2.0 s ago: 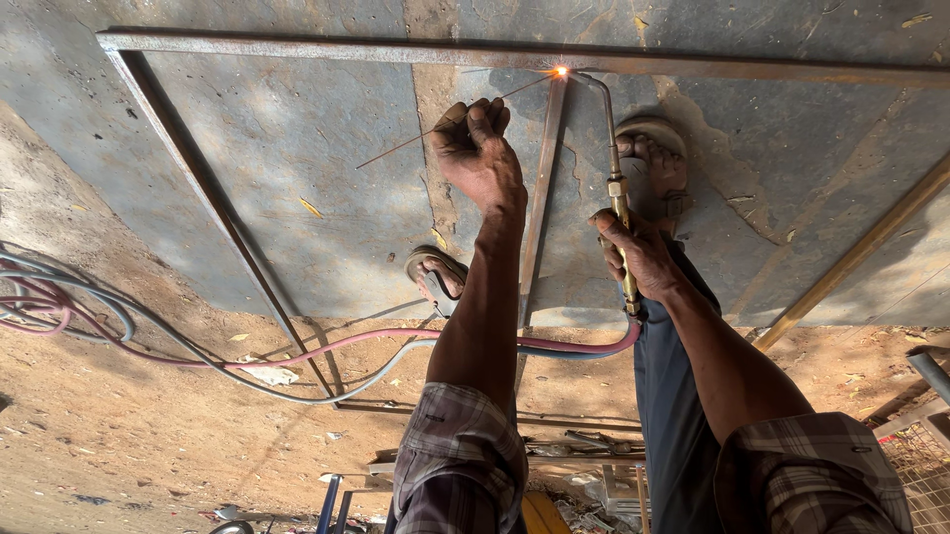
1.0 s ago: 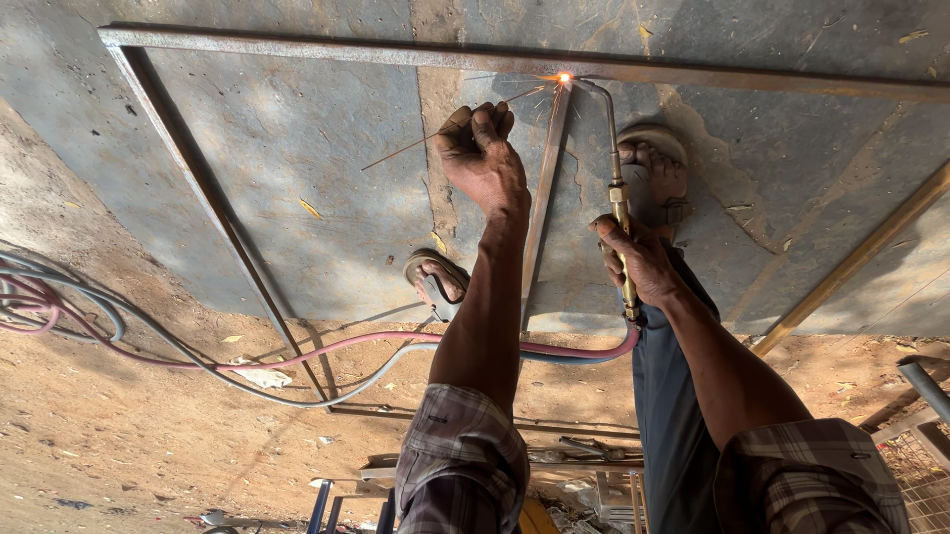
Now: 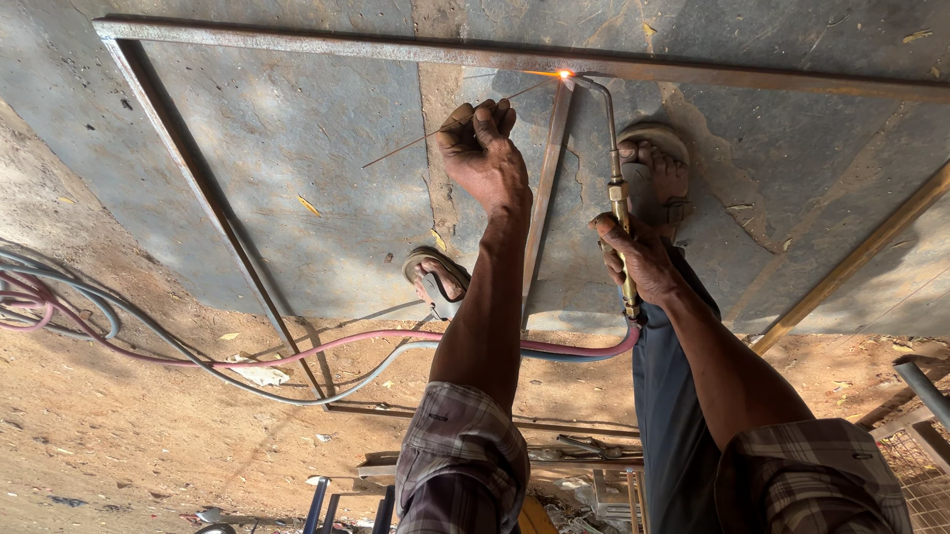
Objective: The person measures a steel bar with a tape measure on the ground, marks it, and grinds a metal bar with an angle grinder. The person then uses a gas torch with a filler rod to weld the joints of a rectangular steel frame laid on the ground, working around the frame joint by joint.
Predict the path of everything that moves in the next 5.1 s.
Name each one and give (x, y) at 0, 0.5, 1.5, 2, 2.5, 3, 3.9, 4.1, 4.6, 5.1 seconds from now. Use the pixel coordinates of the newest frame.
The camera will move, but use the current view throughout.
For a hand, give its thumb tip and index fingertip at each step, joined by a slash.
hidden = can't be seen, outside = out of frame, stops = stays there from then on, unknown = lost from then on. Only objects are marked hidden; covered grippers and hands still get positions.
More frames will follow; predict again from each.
brass gas welding torch with hoses: (617, 197) (617, 197) (748, 367) outside outside outside outside outside outside outside
thin metal filler rod: (456, 125) (455, 124) outside outside outside hidden outside (939, 85) stops
left hand: (483, 112)/(472, 109) (483, 111)/(471, 108) outside outside outside unknown
right hand: (600, 218)/(588, 226) (598, 213)/(584, 223) (678, 418)/(672, 395) outside outside outside outside/(943, 258) outside/(923, 255) (938, 238)/(896, 252) (947, 237)/(901, 246)

